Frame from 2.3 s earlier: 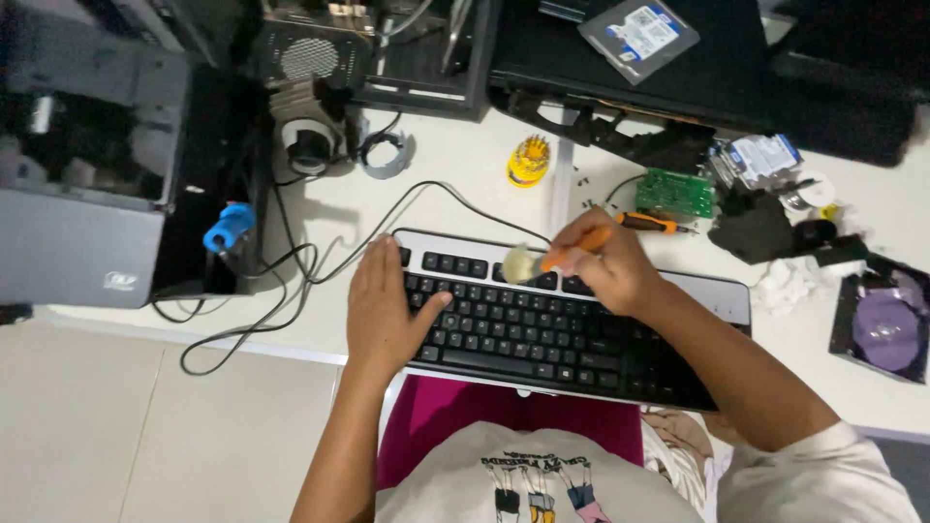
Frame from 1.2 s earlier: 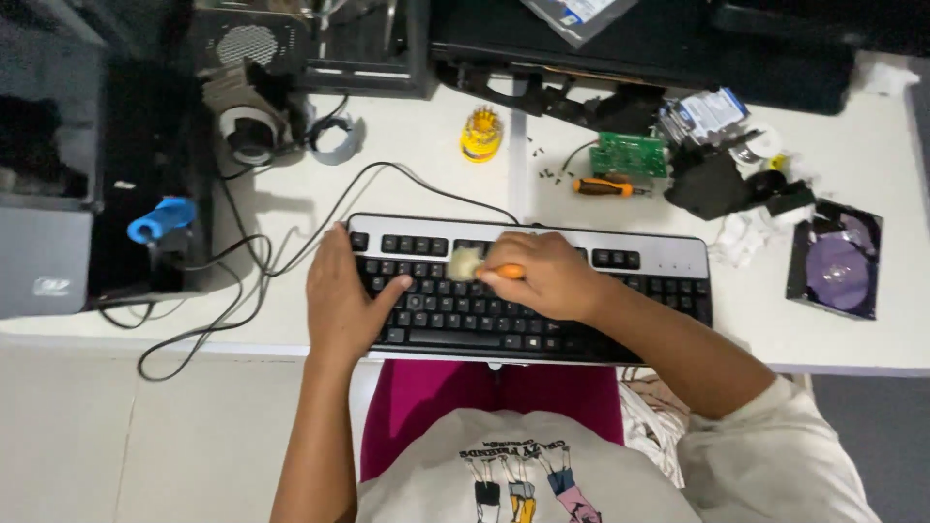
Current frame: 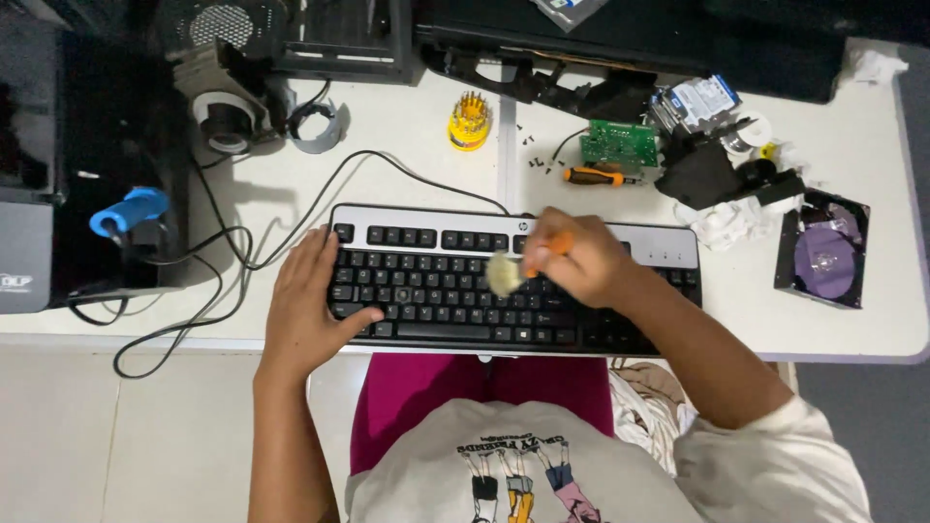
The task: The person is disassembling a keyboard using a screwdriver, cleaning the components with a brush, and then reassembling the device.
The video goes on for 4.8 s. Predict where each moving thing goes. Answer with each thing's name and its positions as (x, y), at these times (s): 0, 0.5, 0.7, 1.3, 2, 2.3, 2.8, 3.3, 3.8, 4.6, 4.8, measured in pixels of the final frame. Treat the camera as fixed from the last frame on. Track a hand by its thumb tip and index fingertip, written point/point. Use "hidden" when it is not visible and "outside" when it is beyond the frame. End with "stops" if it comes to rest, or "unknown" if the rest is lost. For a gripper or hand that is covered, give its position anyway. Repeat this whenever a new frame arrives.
orange-handled cleaning brush: (532, 261) (645, 253) (415, 291) (678, 297) (659, 238) (677, 281) (736, 302) (732, 285) (443, 274) (553, 351) (673, 326)
left hand: (389, 320)/(335, 237) (337, 289)/(333, 238) (334, 282)/(331, 238) (347, 283)/(329, 243) (351, 285)/(331, 245) (350, 284)/(331, 245) (344, 284)/(331, 242) (344, 282)/(331, 242) (319, 303)/(319, 233) (333, 283)/(330, 244) (339, 278)/(331, 243)
right hand: (526, 246)/(539, 260) (636, 256)/(633, 247) (414, 299)/(410, 295) (667, 269)/(678, 285) (635, 259)/(640, 266) (661, 266)/(667, 278) (733, 276)/(727, 299) (718, 268)/(722, 285) (430, 296)/(436, 294) (561, 378)/(563, 375) (679, 322)/(673, 340)

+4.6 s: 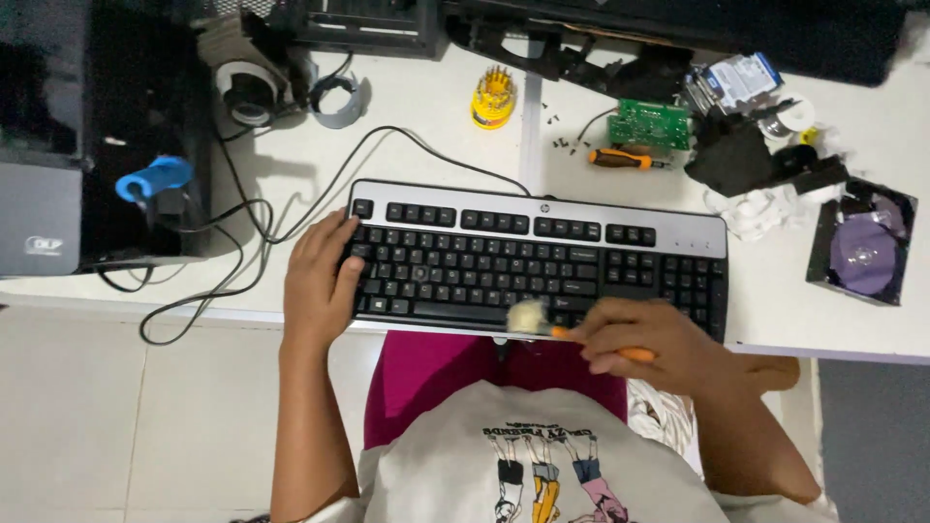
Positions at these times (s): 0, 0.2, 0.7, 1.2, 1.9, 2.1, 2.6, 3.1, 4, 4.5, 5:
orange-handled cleaning brush: (578, 337) (704, 317) (711, 317) (754, 241) (426, 176) (583, 185) (727, 205) (790, 253) (929, 330) (760, 309) (905, 265)
black and silver keyboard: (538, 266) (538, 266) (538, 266) (538, 266) (538, 266) (538, 266) (538, 266) (545, 274) (545, 275) (575, 201) (587, 207)
left hand: (357, 260)/(355, 221) (362, 255)/(355, 220) (362, 259)/(355, 224) (357, 261)/(336, 212) (326, 259)/(325, 202) (367, 255)/(352, 215) (363, 255)/(356, 220) (474, 348)/(491, 287) (489, 314)/(531, 288) (539, 208)/(532, 172) (549, 220)/(555, 179)
right hand: (586, 364)/(587, 362) (711, 313)/(702, 331) (704, 284)/(704, 311) (733, 232)/(739, 240) (422, 161)/(434, 175) (583, 161)/(589, 173) (722, 187)/(717, 204) (803, 228)/(797, 242) outside (791, 376)/(779, 351) (911, 293)/(894, 298)

